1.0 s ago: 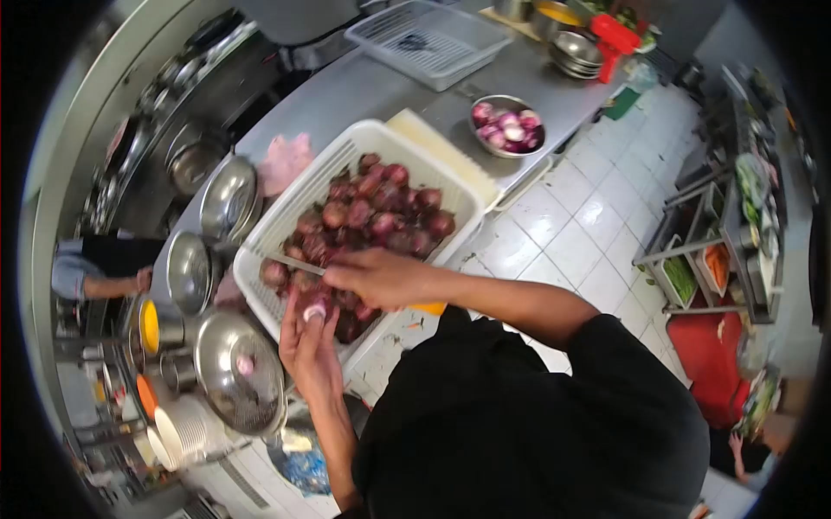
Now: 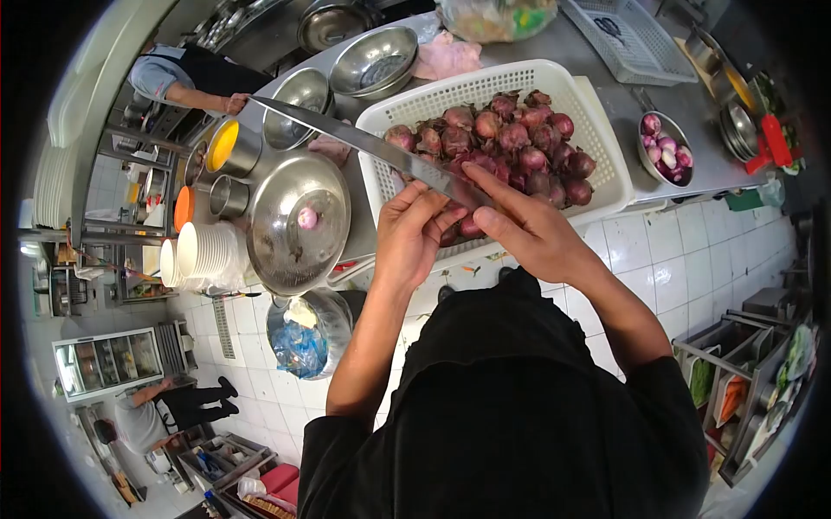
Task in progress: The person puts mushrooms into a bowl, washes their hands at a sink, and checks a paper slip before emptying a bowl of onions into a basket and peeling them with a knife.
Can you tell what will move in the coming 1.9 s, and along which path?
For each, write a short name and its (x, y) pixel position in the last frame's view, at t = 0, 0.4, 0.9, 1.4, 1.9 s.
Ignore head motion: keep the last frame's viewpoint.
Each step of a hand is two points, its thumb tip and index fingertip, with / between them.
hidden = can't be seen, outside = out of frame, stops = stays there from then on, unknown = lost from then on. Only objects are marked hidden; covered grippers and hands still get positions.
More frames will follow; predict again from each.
long knife with yellow handle: (422, 170) (418, 163) (465, 160) (447, 175) (416, 198)
partly peeled red onion: (441, 205) (446, 201) (436, 199) (449, 197) (449, 221)
left hand: (439, 194)/(448, 184) (436, 208)/(440, 180) (433, 205)/(431, 177) (444, 197)/(444, 182) (451, 224)/(450, 209)
right hand: (481, 218)/(477, 171) (481, 208)/(465, 182) (495, 179)/(481, 170) (489, 203)/(479, 184) (488, 234)/(472, 198)

